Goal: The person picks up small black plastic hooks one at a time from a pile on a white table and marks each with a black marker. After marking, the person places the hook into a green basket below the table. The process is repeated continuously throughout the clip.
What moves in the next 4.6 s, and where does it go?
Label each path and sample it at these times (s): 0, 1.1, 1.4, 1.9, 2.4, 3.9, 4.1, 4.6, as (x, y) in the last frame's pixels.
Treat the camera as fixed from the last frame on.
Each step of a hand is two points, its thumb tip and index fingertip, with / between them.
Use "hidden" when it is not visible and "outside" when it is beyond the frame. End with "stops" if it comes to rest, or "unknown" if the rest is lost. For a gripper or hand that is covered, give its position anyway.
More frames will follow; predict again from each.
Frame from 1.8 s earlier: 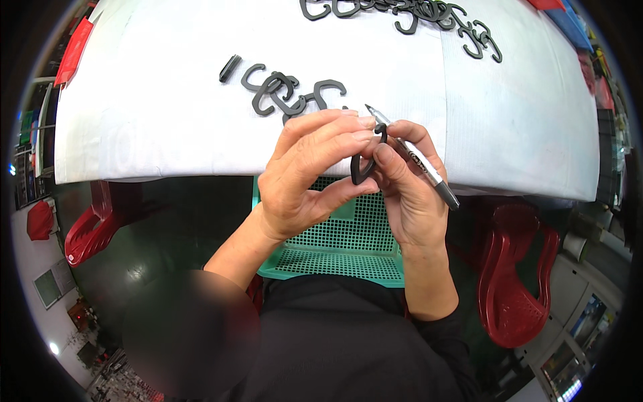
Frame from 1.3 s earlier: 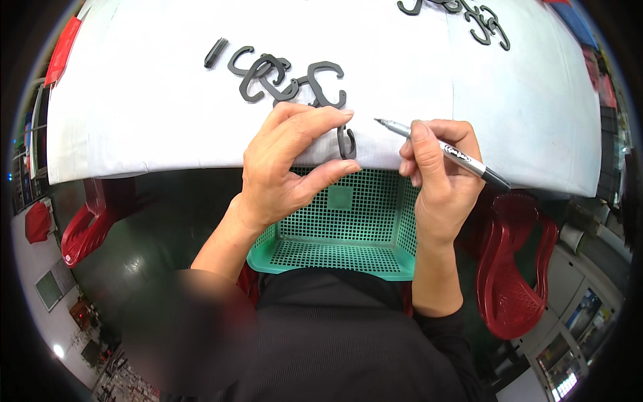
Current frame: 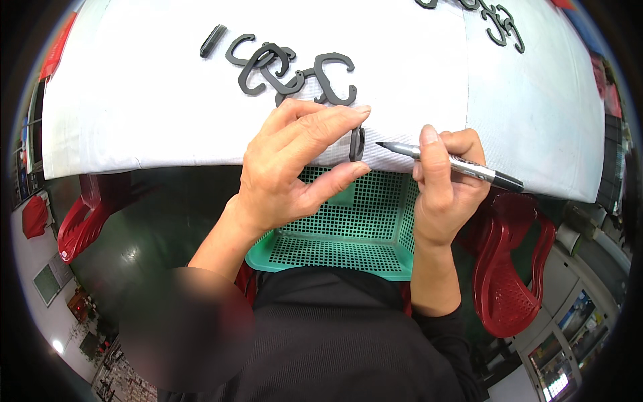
black and silver marker: (452, 165) (440, 165) (443, 165) (465, 160) (463, 160) (444, 164) (443, 162) (436, 163)
black plastic hook: (357, 143) (358, 159) (358, 163) (369, 200) stops
black plastic hook: hidden hidden hidden hidden hidden (344, 129) (346, 131) (357, 118)
right hand: (421, 131)/(432, 155) (399, 135)/(413, 161) (405, 135)/(418, 160) (455, 128)/(456, 150) (449, 131)/(448, 149) (418, 141)/(420, 141) (420, 138)/(423, 142) (392, 133)/(407, 150)

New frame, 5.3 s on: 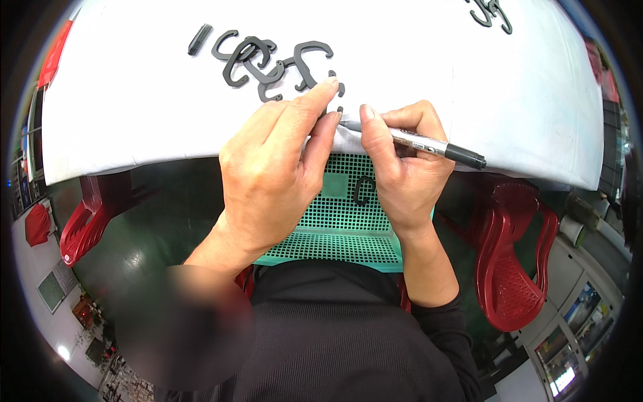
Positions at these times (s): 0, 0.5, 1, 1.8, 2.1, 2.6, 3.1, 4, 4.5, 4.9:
black and silver marker: (414, 141) (446, 150) (418, 142) (413, 141) (423, 141) (461, 98) (392, 168) outside (458, 27) (427, 41)
black plastic hook: (336, 102) (341, 111) (323, 134) (324, 135) (324, 134) hidden hidden hidden hidden hidden
bunch of black plastic hooks: (271, 64) (271, 64) (271, 64) (271, 64) (271, 64) (283, 71) (355, 185) stops
small bunch of black plastic hooks: hidden hidden hidden hidden hidden hidden hidden outside (282, 16) (279, 28)
cluster of black plastic hooks: hidden hidden hidden hidden hidden hidden hidden outside (415, 49) (413, 40)
black plastic hook: hidden hidden hidden hidden hidden hidden hidden hidden (395, 24) (381, 27)
left hand: (327, 119)/(338, 82) (318, 116)/(333, 91) (297, 134)/(322, 117) (299, 134)/(322, 116) (297, 129)/(320, 113) (276, 78)/(291, 47) (339, 196)/(365, 158) outside (310, 73)/(306, 30) (346, 61)/(348, 16)
right hand: (364, 113)/(377, 130) (406, 115)/(421, 134) (371, 116)/(388, 134) (361, 115)/(380, 136) (378, 114)/(395, 133) (440, 74)/(428, 62) (361, 152)/(363, 120) (391, 0)/outside (421, 6)/outside (395, 21)/(402, 12)

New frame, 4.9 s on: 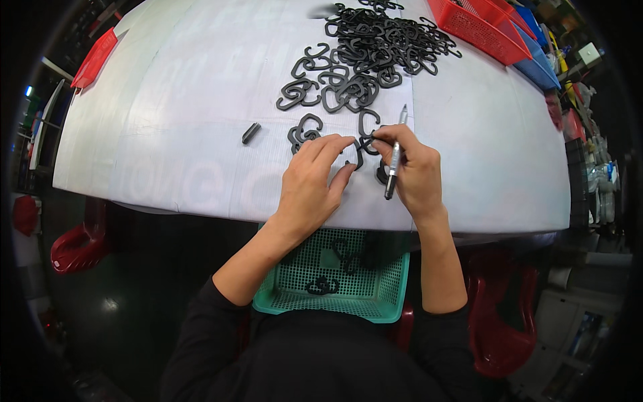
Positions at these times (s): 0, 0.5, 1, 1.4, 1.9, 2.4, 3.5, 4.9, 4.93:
black and silver marker: (397, 154) (407, 163) (400, 200) (392, 205) (383, 207) (382, 208) (391, 210) (383, 218) (385, 217)
black plastic hook: (370, 146) (363, 163) (334, 191) (328, 212) (329, 212) (329, 213) (333, 221) (340, 206) (341, 206)
left hand: (347, 168)/(351, 140) (349, 173)/(357, 136) (342, 210)/(336, 173) (330, 228)/(330, 194) (332, 228)/(329, 193) (333, 229)/(329, 193) (326, 218)/(336, 197) (326, 215)/(345, 187) (326, 216)/(344, 188)
right hand: (378, 142)/(383, 135) (373, 146)/(381, 140) (367, 181)/(367, 158) (363, 198)/(370, 202) (352, 198)/(360, 210) (351, 199)/(358, 213) (361, 198)/(369, 209) (349, 204)/(360, 196) (351, 202)/(362, 195)

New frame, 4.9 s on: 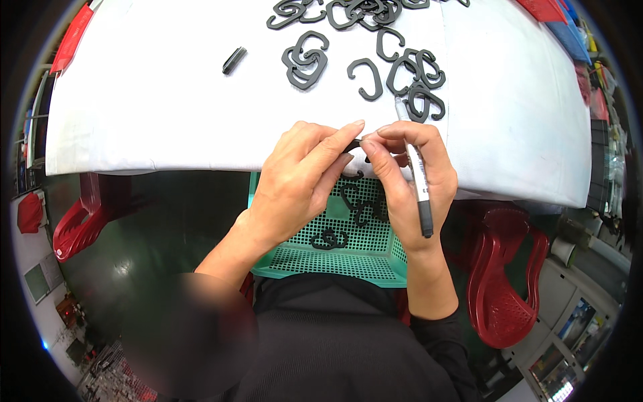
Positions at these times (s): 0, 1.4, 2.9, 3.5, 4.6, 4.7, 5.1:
black and silver marker: (415, 167) (402, 165) (404, 158) (401, 159) (414, 135) (411, 140) (417, 148)
black plastic hook: (355, 148) (327, 145) (326, 163) hidden hidden hidden hidden
black plastic hook: (366, 79) (366, 79) (366, 79) (366, 79) (346, 104) (339, 116) (326, 141)
left hand: (335, 161)/(359, 124) (329, 145)/(328, 136) (319, 152)/(328, 130) unknown
right hand: (369, 144)/(385, 134) (368, 145)/(382, 156) (366, 142)/(380, 155) (361, 144)/(374, 158) (370, 126)/(380, 109) (367, 136)/(376, 114) (395, 132)/(396, 127)

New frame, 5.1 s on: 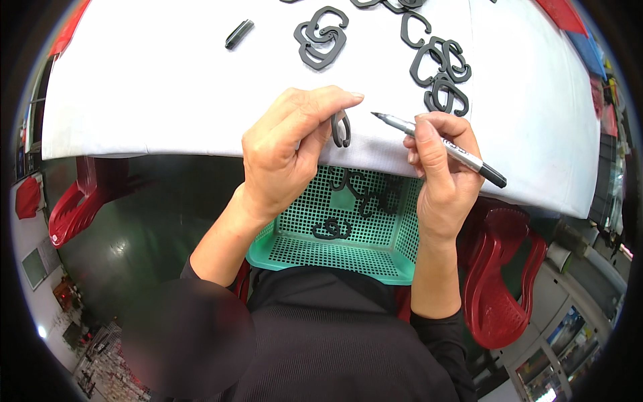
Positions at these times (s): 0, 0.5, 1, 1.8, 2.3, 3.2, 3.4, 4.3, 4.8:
black and silver marker: (441, 145) (423, 153) (421, 151) (427, 165) (423, 163) (440, 152) (438, 154) (415, 155) (412, 154)
black plastic hook: (341, 128) (340, 138) (341, 140) (356, 123) (358, 123) (369, 125) (366, 129) (345, 117) (344, 116)
left hand: (314, 117)/(347, 97) (310, 130)/(350, 109) (313, 130)/(351, 112) (335, 128)/(365, 99) (337, 129)/(368, 97) (335, 135)/(363, 106) (331, 144)/(363, 124) (330, 128)/(327, 118) (331, 128)/(328, 118)
right hand: (419, 124)/(419, 120) (389, 127)/(402, 147) (387, 125)/(399, 146) (400, 137)/(411, 155) (390, 135)/(404, 153) (393, 128)/(409, 114) (393, 130)/(405, 116) (380, 130)/(391, 143) (377, 129)/(389, 142)

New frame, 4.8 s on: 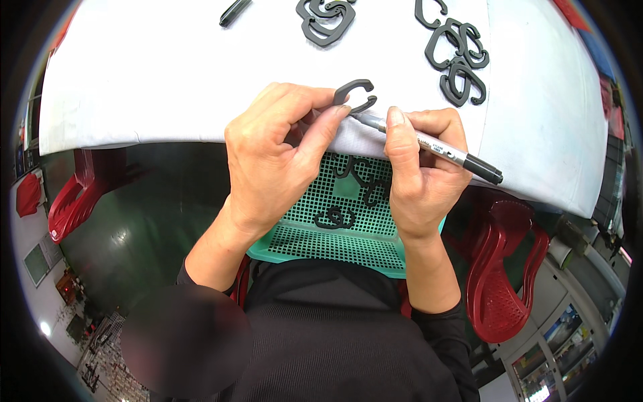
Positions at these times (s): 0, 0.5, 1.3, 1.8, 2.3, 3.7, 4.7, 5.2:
black and silver marker: (428, 143) (473, 157) (454, 144) (451, 141) (428, 130) (347, 16) (376, 5) (459, 24)
black plastic hook: (353, 97) (337, 121) (333, 83) (332, 112) (329, 121) hidden hidden hidden
left hand: (337, 111)/(334, 100) (323, 111)/(337, 95) (327, 89)/(320, 91) (319, 104)/(333, 83) (305, 120)/(334, 92) (346, 195)/(367, 169) (315, 65)/(316, 31) (334, 64)/(344, 0)
right hand: (390, 114)/(402, 128) (451, 124)/(462, 143) (432, 113)/(435, 122) (428, 112)/(432, 123) (389, 103)/(399, 122) (325, 32)/outside (354, 17)/outside (386, 7)/outside

